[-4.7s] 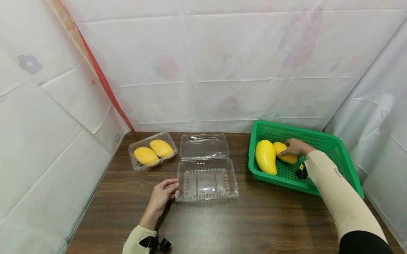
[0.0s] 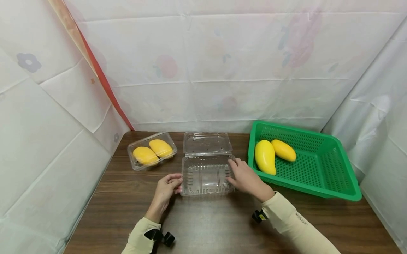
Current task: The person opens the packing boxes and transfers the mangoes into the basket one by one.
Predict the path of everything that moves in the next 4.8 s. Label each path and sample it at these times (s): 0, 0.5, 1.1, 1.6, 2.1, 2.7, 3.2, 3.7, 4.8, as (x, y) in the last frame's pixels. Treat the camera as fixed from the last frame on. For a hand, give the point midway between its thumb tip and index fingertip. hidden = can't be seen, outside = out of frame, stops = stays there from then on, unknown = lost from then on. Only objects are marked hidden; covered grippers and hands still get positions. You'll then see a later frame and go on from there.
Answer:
clear plastic clamshell box: (207, 166) (207, 166) (207, 166) (207, 166) (207, 166) (207, 166) (209, 166) (219, 166) (218, 165)
clear plastic clamshell box: (152, 150) (152, 150) (152, 150) (152, 151) (153, 151) (153, 152) (158, 159) (167, 166) (165, 174)
yellow mango: (161, 147) (161, 147) (161, 147) (161, 147) (161, 148) (162, 150) (167, 157) (176, 163) (175, 171)
yellow mango: (145, 155) (145, 155) (145, 155) (145, 155) (145, 155) (146, 158) (150, 164) (159, 171) (158, 177)
left hand: (176, 179) (174, 179) (154, 165) (150, 163) (145, 165) (144, 168) (147, 177) (156, 184) (168, 189)
right hand: (222, 170) (226, 174) (227, 174) (227, 174) (226, 175) (224, 178) (221, 177) (213, 177) (179, 179)

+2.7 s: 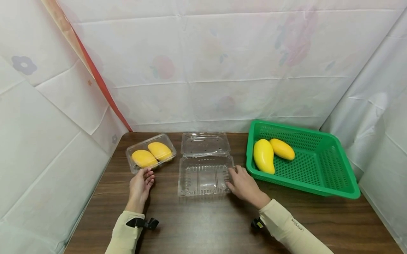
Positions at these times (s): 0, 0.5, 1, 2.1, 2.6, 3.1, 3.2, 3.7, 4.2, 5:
clear plastic clamshell box: (205, 166) (207, 166) (217, 166) stops
clear plastic clamshell box: (151, 153) (156, 160) (165, 167) (163, 174) stops
yellow mango: (160, 151) (165, 158) (174, 164) (174, 171) stops
yellow mango: (144, 159) (149, 165) (157, 172) (156, 178) stops
left hand: (142, 169) (145, 178) (154, 184) (167, 190) (174, 186) stops
right hand: (222, 178) (220, 177) (211, 177) (177, 179) (178, 177) (181, 178) (183, 180) (183, 181) stops

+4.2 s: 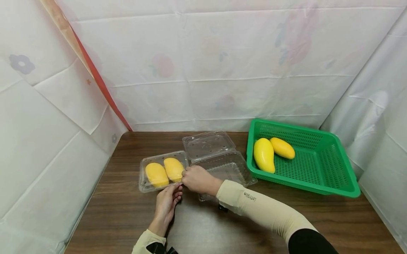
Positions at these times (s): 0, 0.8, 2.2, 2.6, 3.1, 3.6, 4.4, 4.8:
left hand: (174, 184) (174, 185) (164, 184) (154, 184) (145, 185) (140, 184) (142, 187) (143, 188)
right hand: (180, 181) (181, 182) (178, 177) (179, 178) (179, 178) (179, 177) (176, 174) (167, 177)

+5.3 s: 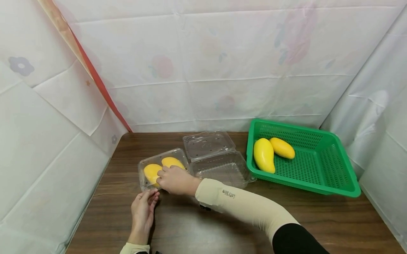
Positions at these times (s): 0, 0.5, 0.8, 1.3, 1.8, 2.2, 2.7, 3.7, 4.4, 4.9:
yellow mango: (173, 166) (173, 165) (174, 166) (174, 167) (174, 167) (174, 169) (173, 169) (172, 169) (175, 170) (177, 173)
right hand: (157, 183) (155, 181) (154, 180) (150, 180) (145, 182) (148, 185) (145, 190) (149, 190) (149, 191) (150, 195)

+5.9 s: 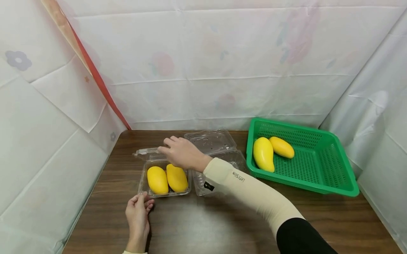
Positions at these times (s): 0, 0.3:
left hand: (138, 193) (131, 185)

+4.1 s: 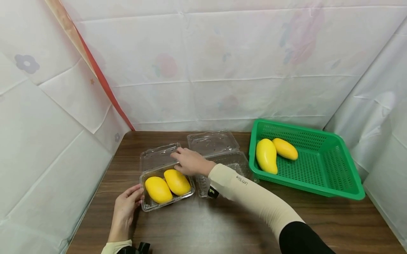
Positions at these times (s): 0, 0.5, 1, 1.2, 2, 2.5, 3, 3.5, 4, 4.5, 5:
yellow mango: (177, 182) (177, 182) (178, 182) (177, 182) (177, 183) (177, 182) (176, 181) (176, 180) (176, 176) (177, 171) (180, 166)
right hand: (166, 162) (162, 170) (160, 176) (160, 176) (161, 183) (162, 186) (160, 184) (160, 180) (161, 175) (162, 170) (166, 164)

